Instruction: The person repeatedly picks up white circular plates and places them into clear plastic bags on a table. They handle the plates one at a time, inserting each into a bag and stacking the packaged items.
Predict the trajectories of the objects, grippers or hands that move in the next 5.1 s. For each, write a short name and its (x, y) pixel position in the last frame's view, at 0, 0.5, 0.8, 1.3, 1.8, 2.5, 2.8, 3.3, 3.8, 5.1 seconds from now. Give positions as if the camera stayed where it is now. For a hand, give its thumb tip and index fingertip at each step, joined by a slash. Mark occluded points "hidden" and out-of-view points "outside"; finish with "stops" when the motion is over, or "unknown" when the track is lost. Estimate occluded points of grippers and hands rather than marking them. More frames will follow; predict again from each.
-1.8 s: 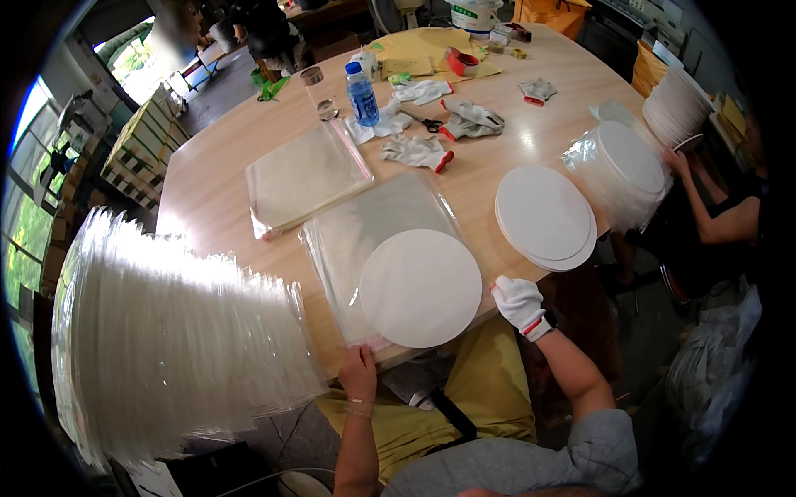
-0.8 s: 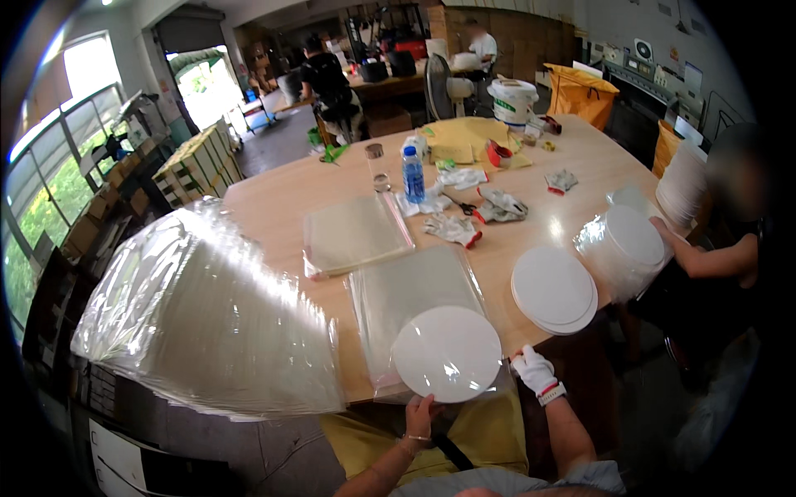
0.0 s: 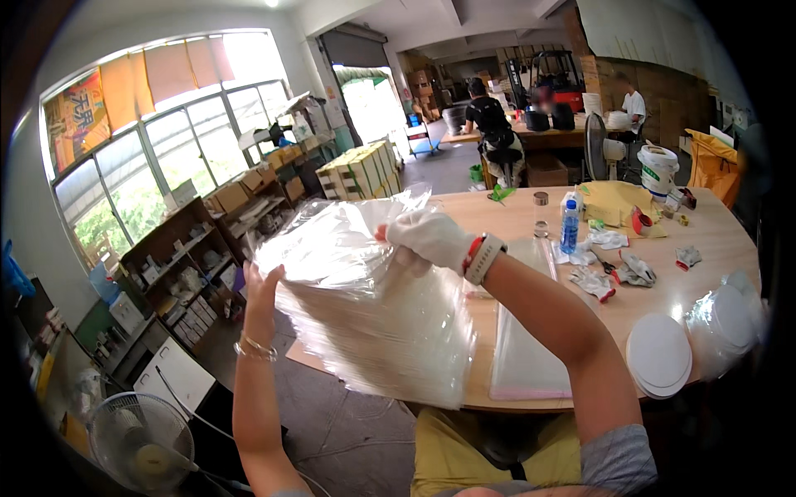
white round plate: (659, 352) (659, 352) (655, 345) (659, 350) (600, 346) (558, 349) (600, 369) (560, 414) (577, 379) (559, 356)
left hand: (276, 265)/(248, 254) (318, 264)/(323, 254) unknown
right hand: (390, 223)/(390, 237) (498, 329)/(486, 331) (633, 386)/(639, 371) (647, 389)/(647, 388) (634, 371)/(648, 348) (599, 367)/(599, 360) (634, 397)/(635, 387) (594, 438)/(592, 432) (591, 415)/(592, 409) (560, 413)/(550, 413)

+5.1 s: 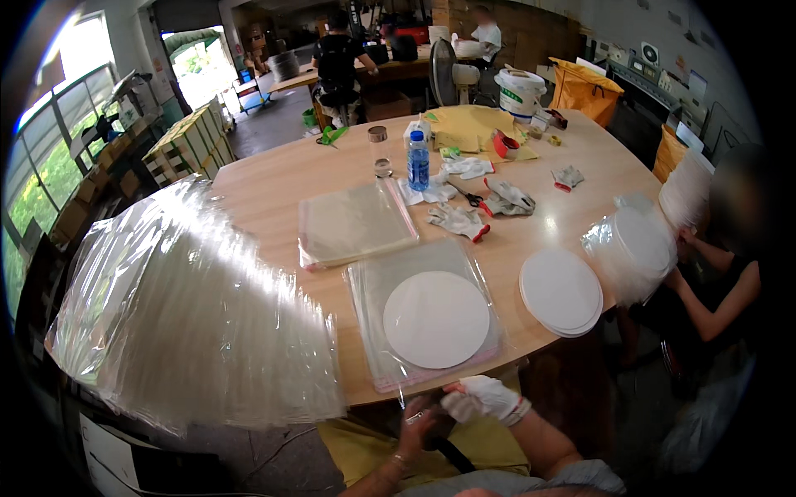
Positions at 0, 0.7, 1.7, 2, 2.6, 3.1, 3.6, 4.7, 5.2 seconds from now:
white round plate: (437, 319) (433, 321) (430, 325) (434, 329) (436, 344) (438, 342) (435, 341) (98, 228) (110, 274)
clear plastic bag: (433, 323) (431, 328) (448, 327) (448, 326) (439, 327) (435, 327) (433, 332) (86, 236) (108, 276)
left hand: (420, 408)/(423, 398) (401, 416)/(415, 415) (373, 417)/(370, 409) (391, 409)/(395, 405) (382, 391)/(377, 398) (431, 397)/(419, 374) (418, 406)/(418, 403) (58, 337)/(27, 312) (88, 317)/(94, 287)
right hand: (463, 386)/(450, 387) (416, 419)/(415, 414) (500, 365)/(503, 364) (506, 366)/(505, 365) (502, 348)/(509, 353) (500, 347)/(507, 348) (499, 346)/(506, 347) (150, 239)/(149, 233) (254, 304)/(240, 302)

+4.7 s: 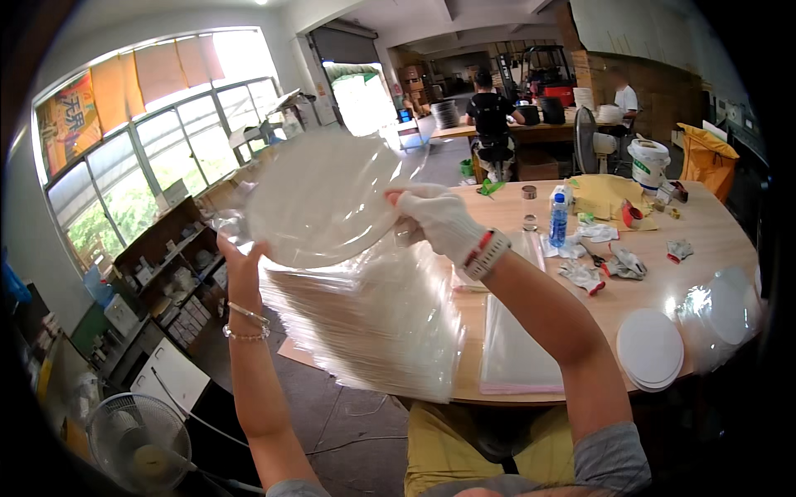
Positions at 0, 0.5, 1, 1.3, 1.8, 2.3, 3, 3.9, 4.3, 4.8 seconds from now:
white round plate: (323, 199) (315, 233) (315, 227) stops
clear plastic bag: (317, 199) (315, 233) (315, 227) stops
white round plate: (649, 345) (649, 345) (649, 343) (649, 335) (593, 356) (551, 344) (547, 406) (556, 375) (555, 352) (556, 351)
clear plastic bag: (520, 348) (520, 348) (520, 348) (520, 348) (520, 348) (520, 348) (535, 315) (548, 342) (553, 336) (557, 333)
left hand: (268, 248)/(231, 224) (301, 248)/(309, 234) (348, 297)/(348, 276) (559, 388)/(563, 378) (554, 370)/(559, 358) (513, 353)/(512, 336) (518, 360)/(520, 356) (545, 422)/(549, 418) (539, 424)/(542, 420) (500, 407)/(503, 415)
right hand: (403, 211)/(394, 209) (439, 275)/(425, 275) (642, 385)/(647, 369) (642, 374)/(642, 372) (627, 380)/(642, 361) (590, 367)/(590, 354) (586, 425)/(580, 420) (563, 413)/(561, 409) (563, 400)/(560, 395) (596, 382)/(595, 376)

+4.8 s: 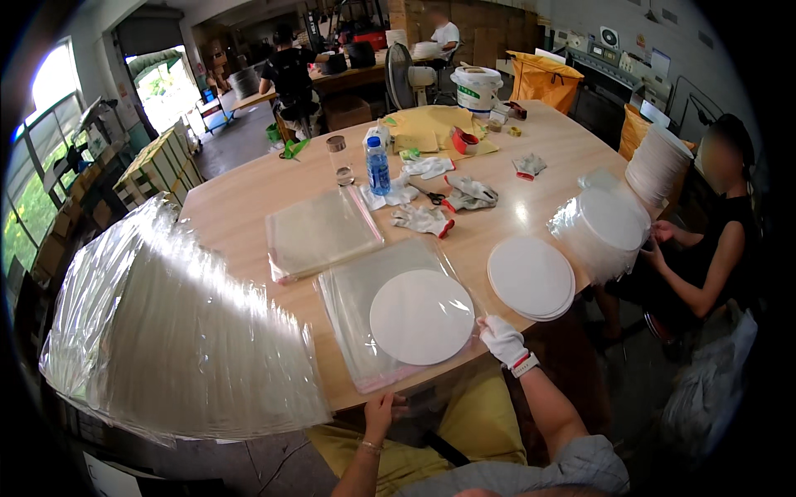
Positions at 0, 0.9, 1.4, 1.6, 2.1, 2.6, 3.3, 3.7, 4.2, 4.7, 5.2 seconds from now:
white round plate: (422, 317) (415, 325) (408, 327) (410, 326) (417, 332) (418, 339) (417, 341) (418, 335) (417, 332) (409, 341) (357, 302)
clear plastic bag: (417, 323) (416, 329) (423, 329) (430, 325) (428, 322) (417, 317) (412, 321) (414, 323) (412, 320) (406, 331) (355, 310)
left hand: (390, 393)/(399, 398) (384, 416)/(401, 413) (371, 415)/(391, 416) (363, 416)/(367, 411) (385, 406)/(387, 403) (374, 387)/(374, 397) (367, 383)/(363, 391) (432, 387)/(417, 362) (414, 385)/(423, 383) (398, 379)/(398, 370) (349, 415)/(320, 381)
right hand: (483, 330)/(480, 324) (455, 395)/(458, 392) (515, 370)/(519, 350) (490, 361)/(490, 358) (501, 356)/(498, 356) (496, 339)/(496, 343) (484, 339)/(491, 342) (485, 337)/(492, 337) (462, 354)/(460, 351) (475, 344)/(468, 345) (444, 345)/(433, 327)

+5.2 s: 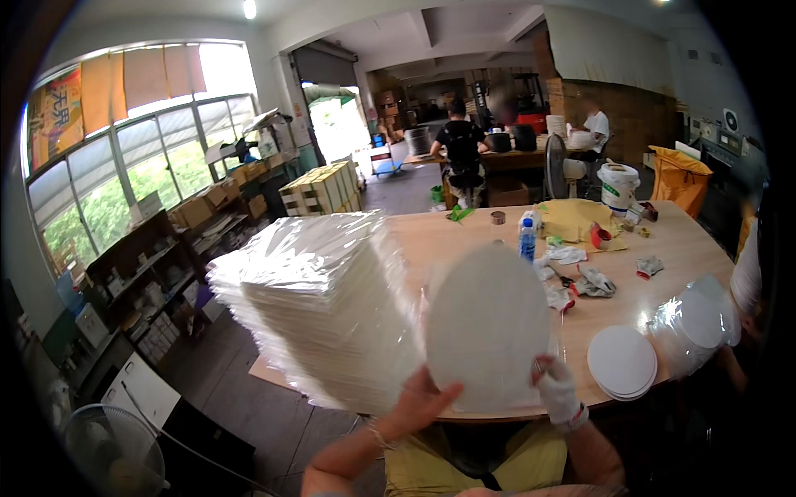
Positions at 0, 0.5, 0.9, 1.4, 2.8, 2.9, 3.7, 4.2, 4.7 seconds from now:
white round plate: (488, 328) (292, 248) stops
clear plastic bag: (488, 326) (292, 248) stops
white round plate: (622, 360) (622, 360) (622, 360) (625, 361) (517, 366) (513, 372) (528, 434) (537, 391) (528, 392)
clear plastic bag: hidden (524, 324) (524, 324) (524, 324) (524, 324) (524, 324) (510, 339) (517, 332) (517, 367)
left hand: (457, 385)/(447, 360) (240, 266)/(196, 239) (268, 266)/(276, 255) unknown
right hand: (536, 376)/(534, 359) (337, 244)/(340, 259) (415, 320)/(404, 310) (612, 400)/(622, 380) (558, 381)/(556, 377) (556, 383)/(555, 376) (575, 449)/(566, 444) (553, 431)/(555, 423) (538, 431)/(540, 424)

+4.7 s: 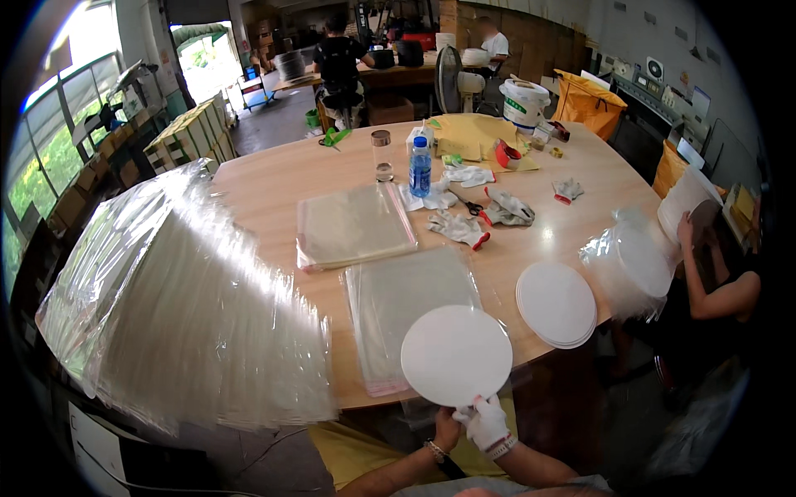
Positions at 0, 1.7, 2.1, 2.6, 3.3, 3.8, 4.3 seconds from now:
white round plate: (456, 355) (451, 328) (445, 328) (449, 338) (445, 345) (454, 351) (441, 352)
clear plastic bag: (442, 345) (450, 334) (447, 336) (450, 331) (443, 332) (450, 341) (436, 347)
left hand: (462, 402)/(463, 395) (390, 414)/(407, 415) (377, 415)/(381, 410) (394, 401)/(396, 401) (390, 384)/(382, 393) (438, 402)/(445, 400) (420, 420)/(424, 407)
right hand: (478, 397)/(479, 388) (605, 411)/(607, 405) (509, 376)/(512, 374) (515, 372)/(516, 371) (504, 353)/(514, 358) (515, 366)/(524, 369) (493, 383)/(495, 362)

